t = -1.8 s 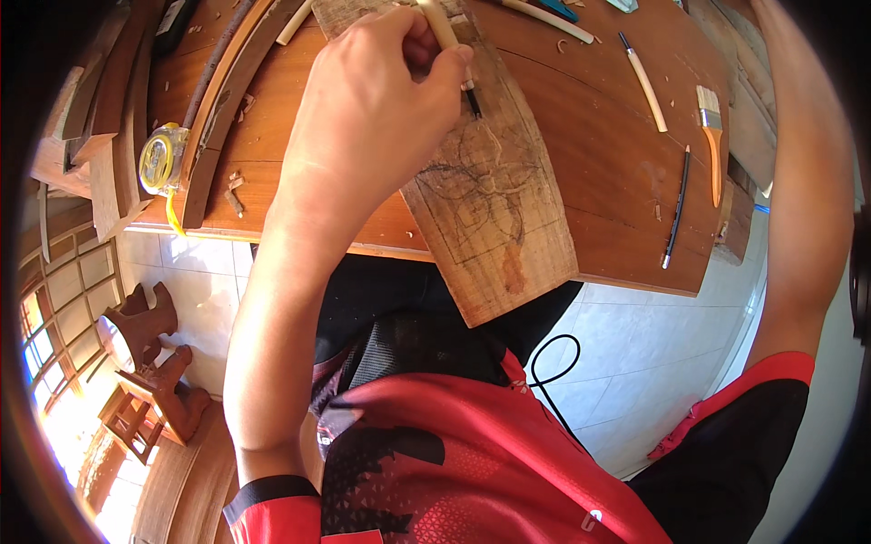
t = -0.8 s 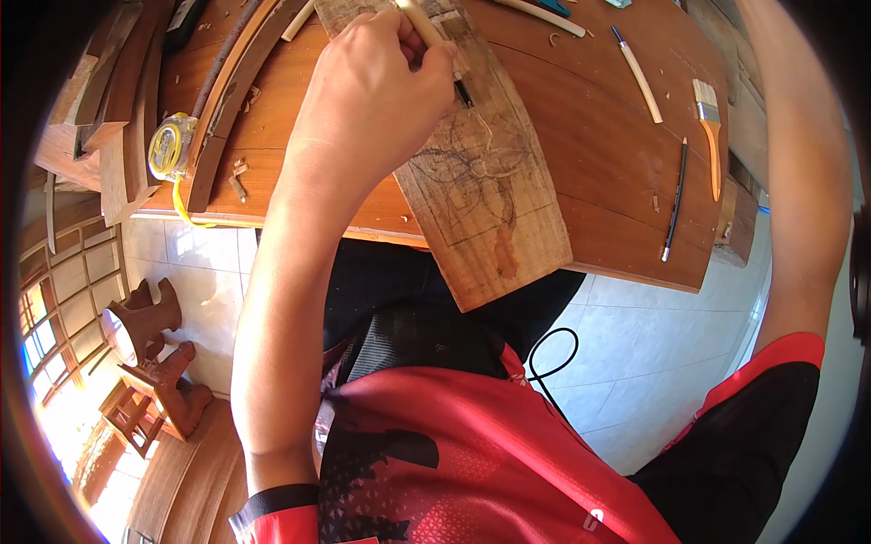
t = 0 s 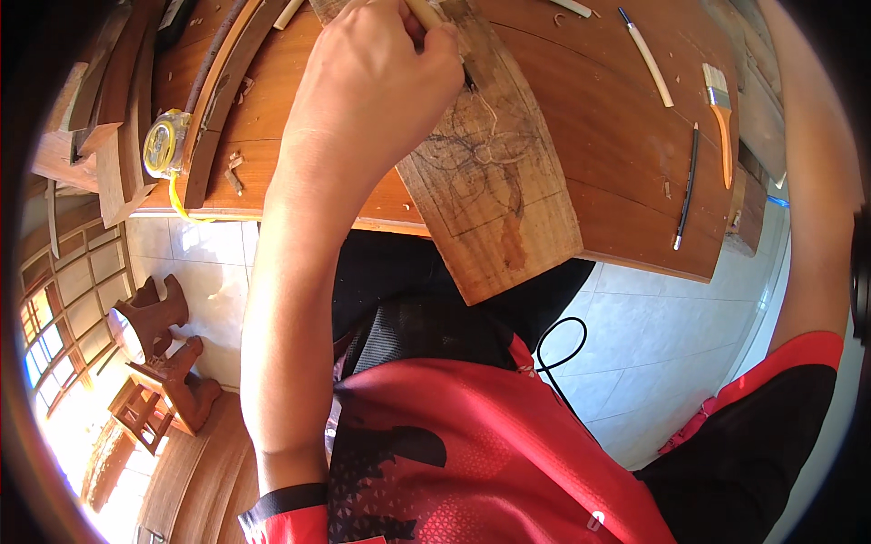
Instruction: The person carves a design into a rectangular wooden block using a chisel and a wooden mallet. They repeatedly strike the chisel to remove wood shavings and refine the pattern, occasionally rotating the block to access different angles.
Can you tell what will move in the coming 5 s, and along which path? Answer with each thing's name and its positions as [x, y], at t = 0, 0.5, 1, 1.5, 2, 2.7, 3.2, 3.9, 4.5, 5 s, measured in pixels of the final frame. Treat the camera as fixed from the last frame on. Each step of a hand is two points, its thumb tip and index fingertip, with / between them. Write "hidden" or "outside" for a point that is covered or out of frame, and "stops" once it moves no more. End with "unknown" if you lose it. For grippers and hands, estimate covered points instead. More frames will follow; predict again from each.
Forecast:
chisel with pale wooden handle: [430, 19] [435, 16] [428, 16] [434, 18] [423, 18] [415, 21] [417, 27] [371, 17] outside [516, 13]
long wooden stick mallet: hidden hidden hidden hidden hidden outside outside [552, 70] [636, 158] [615, 158]
rectangular wooden block with flower design: [474, 136] [474, 136] [474, 136] [474, 136] [474, 136] [474, 136] [474, 136] [474, 136] [464, 118] [465, 126]
left hand: [445, 25]/[411, 41] [452, 26]/[410, 48] [449, 31]/[406, 48] [452, 31]/[405, 49] [448, 32]/[409, 44] [436, 41]/[411, 52] [434, 42]/[405, 50] [380, 32]/[380, 50] [477, 33]/[480, 13] [488, 41]/[489, 20]

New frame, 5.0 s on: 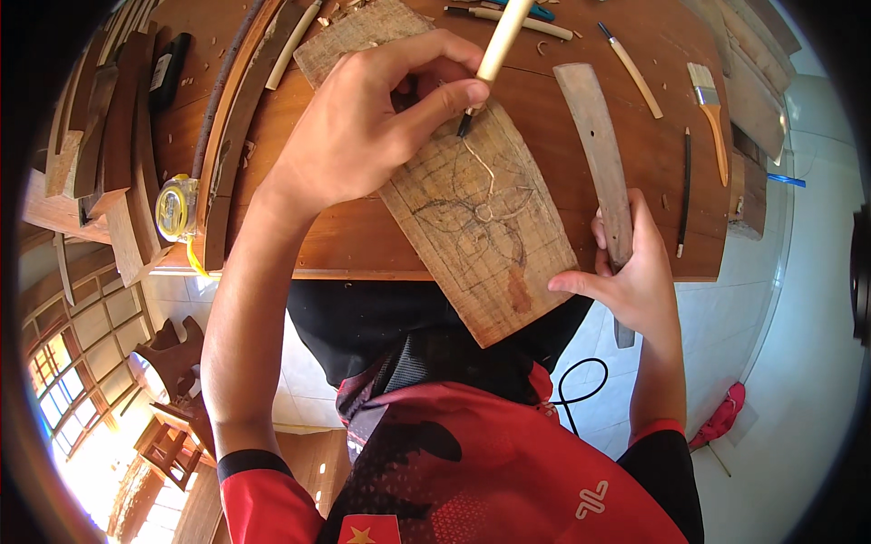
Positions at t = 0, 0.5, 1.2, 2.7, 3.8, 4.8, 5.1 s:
chisel with pale wooden handle: [493, 60] [519, 69] [539, 81] [512, 73] [495, 68] [495, 72] [488, 73]
long wooden stick mallet: [610, 190] [627, 185] [663, 137] [683, 118] [704, 108] [693, 106] [702, 113]
left hand: [468, 96]/[467, 71] [499, 97]/[498, 75] [517, 105]/[513, 79] [503, 90]/[492, 82] [485, 87]/[472, 78] [487, 84]/[462, 86] [479, 84]/[452, 91]
right hand: [547, 287]/[602, 216] [568, 271]/[615, 202] [685, 174]/[648, 162] [672, 69]/[636, 68] [629, 9]/[644, 52] [616, 15]/[640, 60] [609, 19]/[639, 65]

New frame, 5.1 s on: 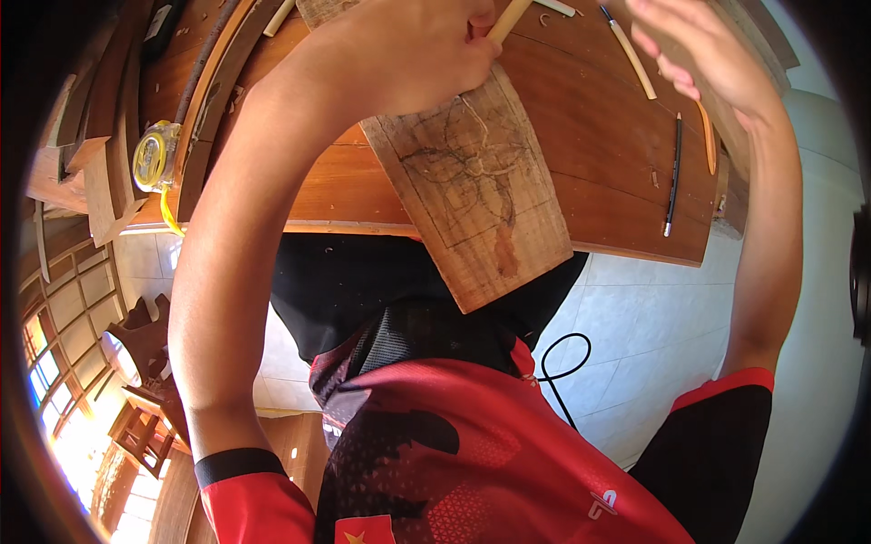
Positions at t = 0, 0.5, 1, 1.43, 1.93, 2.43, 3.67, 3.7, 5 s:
chisel with pale wooden handle: [502, 27] [500, 24] [494, 31] [489, 32] [480, 36] [484, 39] [491, 46] [493, 46] [486, 38]
long wooden stick mallet: [705, 92] [710, 101] [713, 92] [703, 93] [696, 95] [702, 93] [667, 83] [669, 77] [601, 63]
left hand: [494, 35]/[463, 43] [487, 43]/[459, 46] [484, 43]/[458, 48] [487, 47]/[467, 31] [477, 54]/[463, 36] [476, 52]/[460, 37] [475, 60]/[464, 47] [474, 59]/[462, 46] [500, 37]/[487, 26]
right hand: outside/[647, 42] outside/[642, 37] outside/[640, 21] outside/[630, 30] outside/[634, 34] [612, 3]/[630, 40] [635, 27]/[626, 58] [632, 29]/[625, 61] outside

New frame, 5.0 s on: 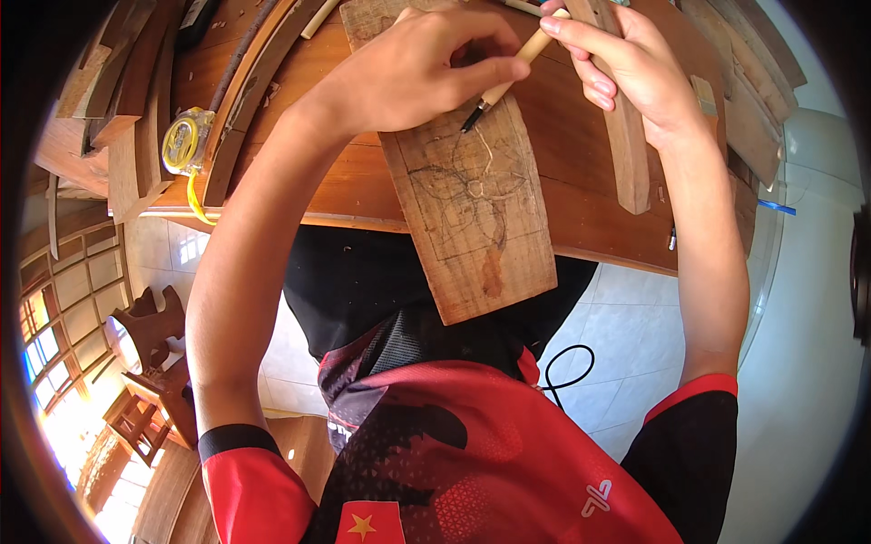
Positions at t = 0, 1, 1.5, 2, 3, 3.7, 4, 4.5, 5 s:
long wooden stick mallet: [615, 95] [652, 79] [644, 83] [639, 85] [637, 92] [654, 93] [660, 88] [645, 98] [639, 94]
left hand: [528, 69]/[515, 56] [511, 70]/[493, 64] [510, 66]/[487, 59] [504, 63]/[482, 53] [502, 68]/[483, 59] [497, 72]/[477, 59] [493, 72]/[474, 60] [499, 77]/[486, 62] [497, 80]/[483, 59]
right hand: [552, 20]/[551, 24] [640, 83]/[640, 50] [635, 85]/[627, 57] [625, 77]/[616, 55] [629, 89]/[626, 60] [622, 91]/[613, 66] [639, 78]/[630, 55] [639, 94]/[630, 69] [633, 105]/[620, 82]

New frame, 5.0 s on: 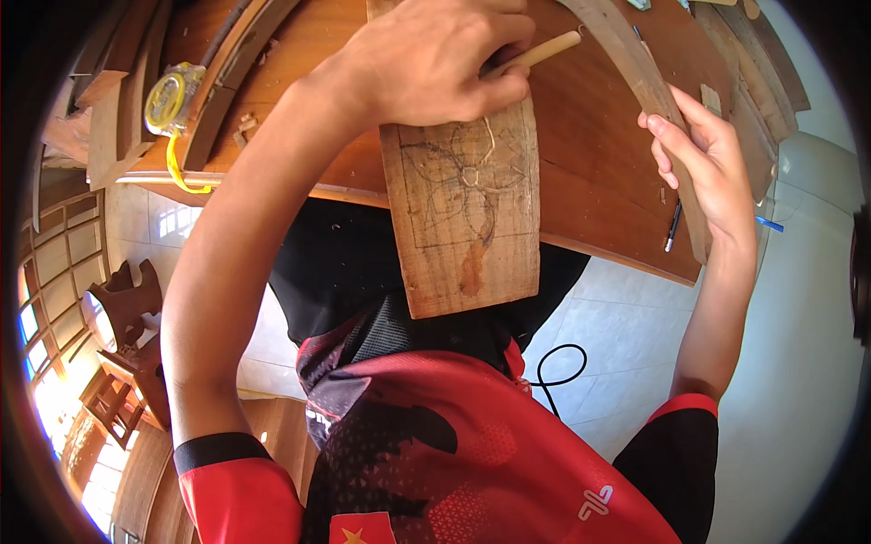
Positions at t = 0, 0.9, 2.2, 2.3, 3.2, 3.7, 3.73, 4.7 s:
chisel with pale wooden handle: [525, 60] outside [561, 1] [565, 5] [558, 11] [556, 14] [560, 16] [561, 23]
long wooden stick mallet: [660, 106] [638, 133] [619, 119] [641, 102] [677, 61] [675, 64] [668, 65] [681, 71]
left hand: [521, 70]/[507, 47] outside [549, 19]/[550, 9] [548, 21]/[548, 9] [544, 24]/[546, 10] [547, 27]/[546, 6] [547, 28]/[546, 7] [543, 37]/[544, 14]
right hand: [655, 116]/[641, 90] [628, 152]/[621, 121] [637, 125]/[605, 96] [659, 109]/[625, 87] [680, 60]/[669, 34] [677, 61]/[662, 39] [674, 64]/[659, 41] [681, 83]/[665, 56]

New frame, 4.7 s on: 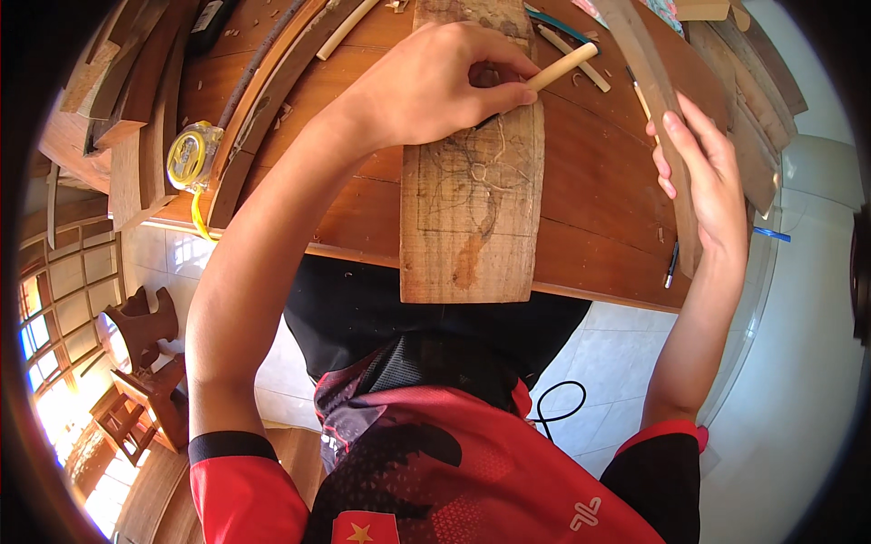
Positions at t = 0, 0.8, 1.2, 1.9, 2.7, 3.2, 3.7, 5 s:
chisel with pale wooden handle: [542, 79] [531, 78] [526, 73] [518, 75] [509, 81] [511, 86] stops
long wooden stick mallet: [663, 109] [643, 119] [645, 114] [659, 109] [648, 106] [659, 104] [649, 107] [642, 132]
left hand: [525, 96]/[527, 70] [519, 92]/[516, 68] [515, 90]/[509, 67] [512, 94]/[501, 70] [509, 89]/[494, 82] [510, 97]/[499, 90] [504, 99]/[497, 88] [499, 112]/[490, 89]
right hand: [662, 123]/[648, 94] [651, 127]/[643, 97] [652, 115]/[644, 85] [648, 98]/[638, 70] [645, 94]/[628, 68] [654, 105]/[641, 75] [656, 100]/[642, 74] [649, 147]/[641, 115]

